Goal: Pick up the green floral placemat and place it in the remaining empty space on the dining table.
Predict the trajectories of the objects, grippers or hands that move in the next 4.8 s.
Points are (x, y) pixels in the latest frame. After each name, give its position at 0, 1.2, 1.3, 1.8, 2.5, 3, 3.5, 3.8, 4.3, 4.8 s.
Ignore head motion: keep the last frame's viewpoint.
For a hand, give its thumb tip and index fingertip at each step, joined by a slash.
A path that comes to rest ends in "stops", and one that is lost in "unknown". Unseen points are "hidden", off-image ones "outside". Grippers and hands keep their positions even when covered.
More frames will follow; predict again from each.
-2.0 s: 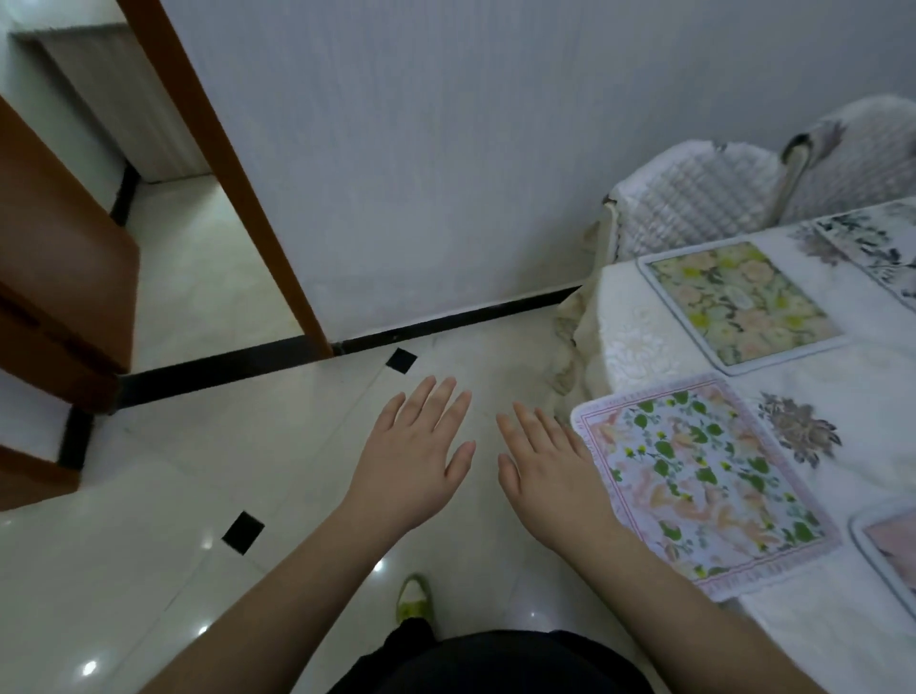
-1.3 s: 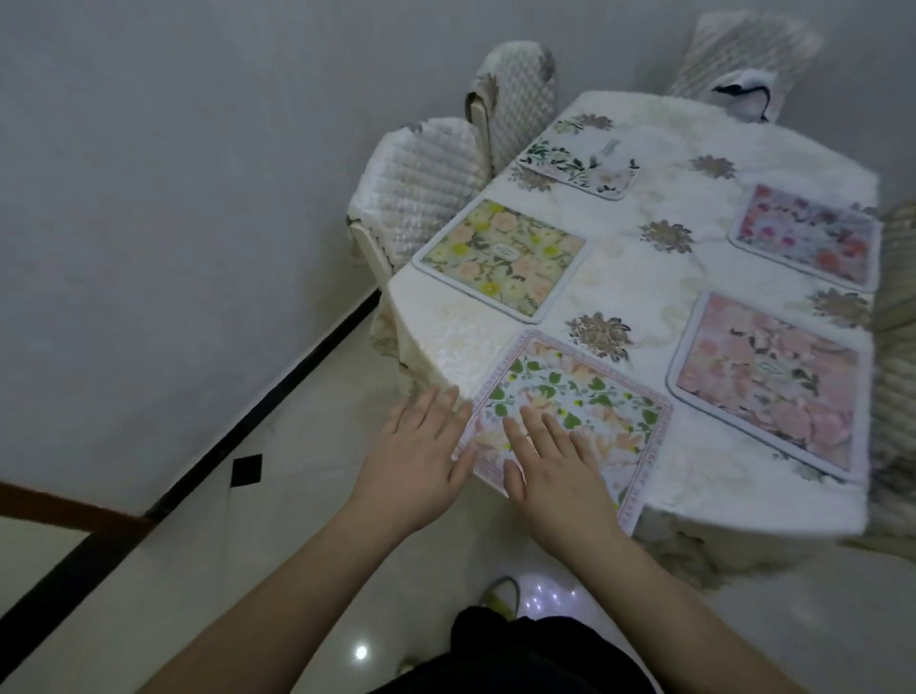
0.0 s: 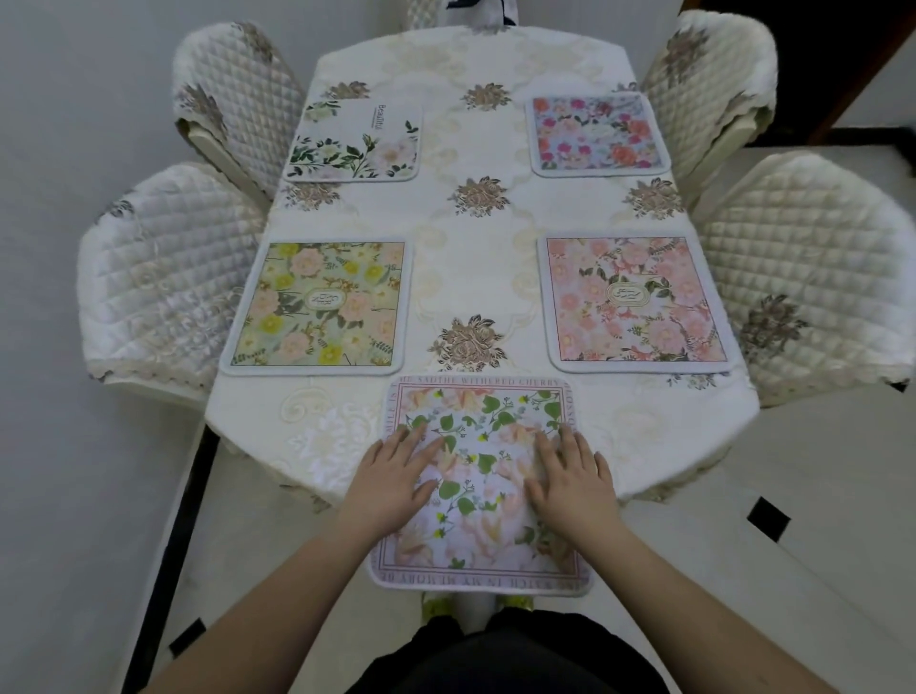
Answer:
green-leaf floral placemat with pink border: (478, 475) (482, 474) (494, 468) (682, 527) outside outside outside outside outside outside
left hand: (436, 476)/(438, 433) (409, 458)/(400, 411) (418, 446)/(411, 402) (572, 441)/(571, 401) outside outside outside outside outside outside
right hand: (531, 473)/(543, 427) (565, 485)/(590, 429) (586, 489)/(615, 432) (835, 604)/(890, 559) outside outside outside outside outside outside

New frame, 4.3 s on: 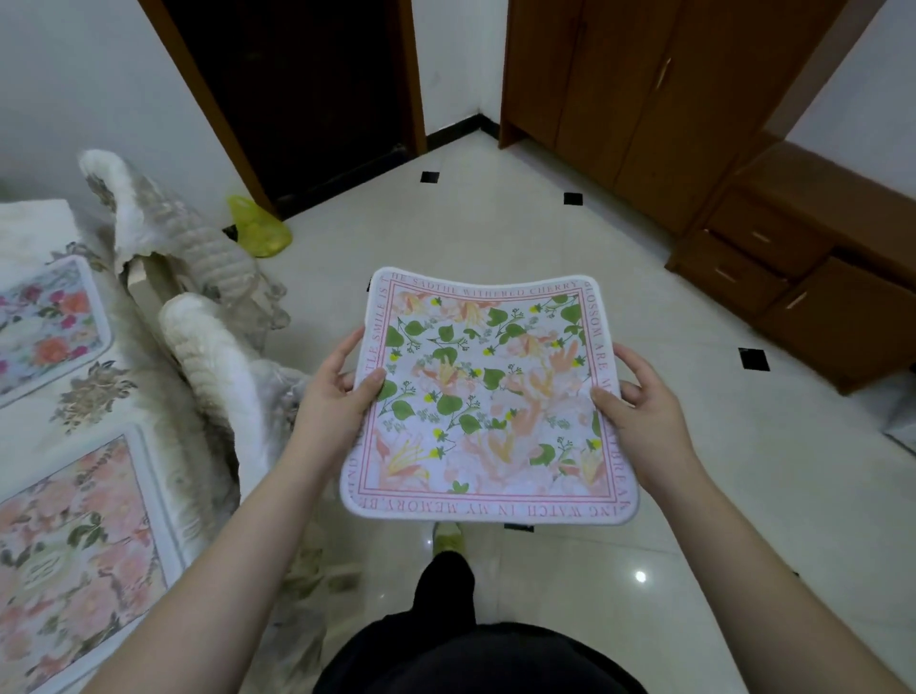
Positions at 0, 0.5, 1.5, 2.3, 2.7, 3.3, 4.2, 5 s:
green-leaf floral placemat with pink border: (487, 393) (412, 262) (345, 143) (236, 96) (216, 57) (150, 54) (26, 57) outside
left hand: (386, 374)/(365, 326) (327, 261)/(306, 227) (273, 147)/(243, 130) (166, 103)/(138, 89) (151, 60)/(122, 48) (89, 65)/(59, 54) outside outside
right hand: (594, 391)/(607, 346) (499, 245)/(501, 207) (407, 122)/(400, 97) (289, 72)/(282, 51) (262, 40)/(252, 19) (189, 32)/(177, 15) (63, 34)/(44, 18) outside

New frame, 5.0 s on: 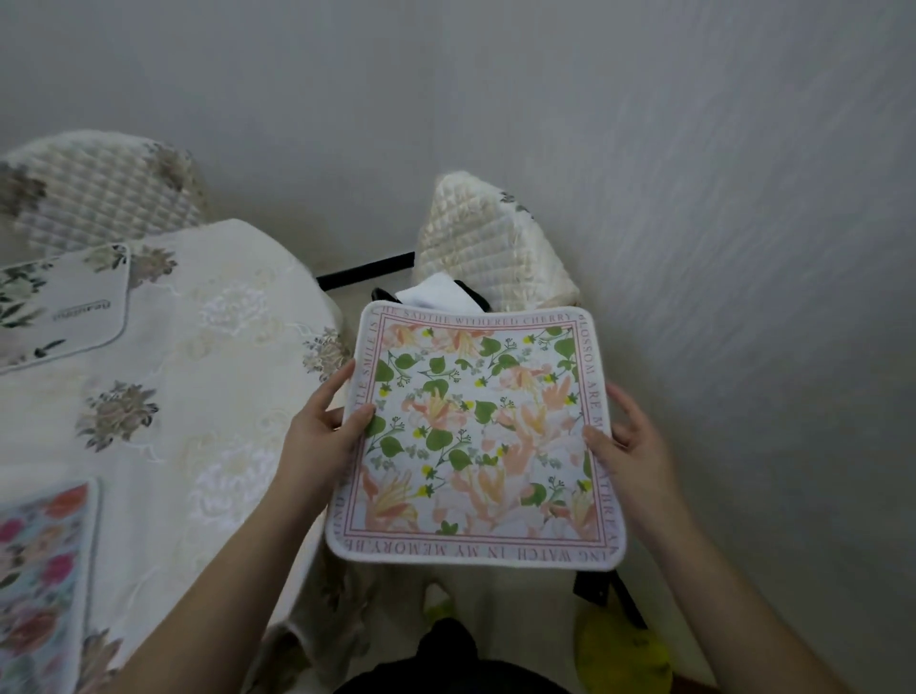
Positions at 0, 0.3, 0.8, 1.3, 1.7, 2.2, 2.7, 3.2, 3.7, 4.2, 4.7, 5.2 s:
green-leaf floral placemat with pink border: (477, 431) (419, 372) (352, 324) (296, 307) (251, 342) (218, 357) stops
left hand: (374, 403)/(354, 360) (322, 360)/(301, 324) (258, 344)/(230, 320) (218, 363)/(172, 361) (193, 426)/(178, 430) (179, 447)/(197, 454) (204, 429)/(208, 435) (215, 429)/(219, 433) (217, 433)/(218, 436) (164, 404)/(162, 407) (179, 400)/(146, 405) (175, 414)/(122, 429)
right hand: (585, 430)/(598, 383) (515, 357)/(526, 311) (428, 285)/(421, 249) (342, 254)/(322, 230) (277, 277)/(255, 261) (225, 281)/(217, 278) (219, 290)/(214, 288) (222, 296)/(213, 299) (227, 294)/(217, 297) (191, 340)/(173, 346) (165, 396)/(140, 399) (169, 360)/(141, 348)

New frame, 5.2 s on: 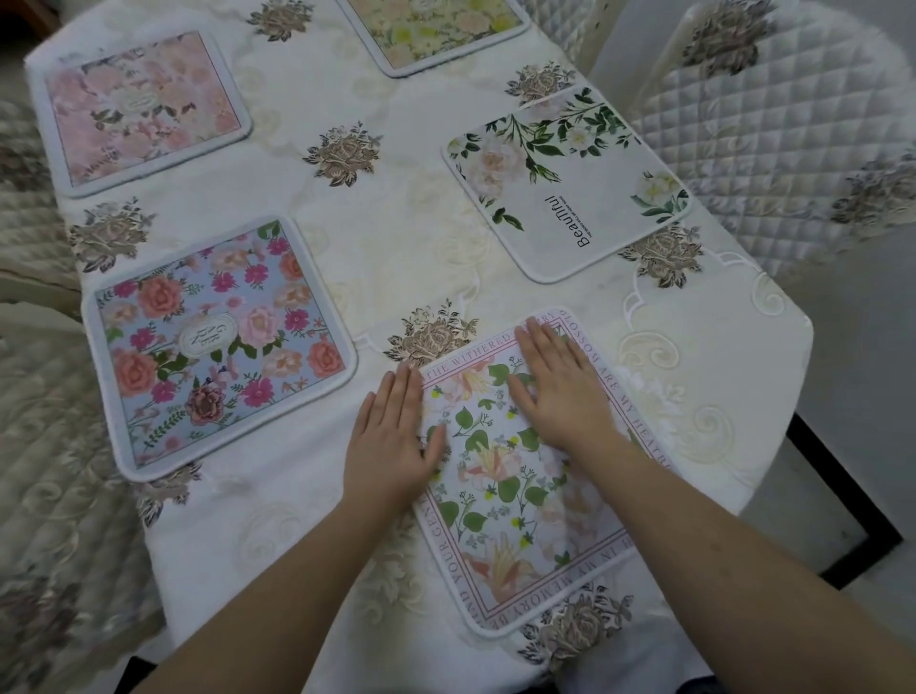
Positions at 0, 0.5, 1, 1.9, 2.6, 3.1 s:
left hand: (438, 423)/(411, 370) (412, 415)/(385, 374) (499, 490)/(482, 436) (508, 549)/(496, 491) (468, 549)/(441, 458) (421, 485)/(410, 424)
right hand: (513, 374)/(526, 326) (577, 360)/(586, 324) (501, 434)/(502, 393) (526, 484)/(526, 439) (607, 493)/(626, 447) (667, 491)/(693, 469)

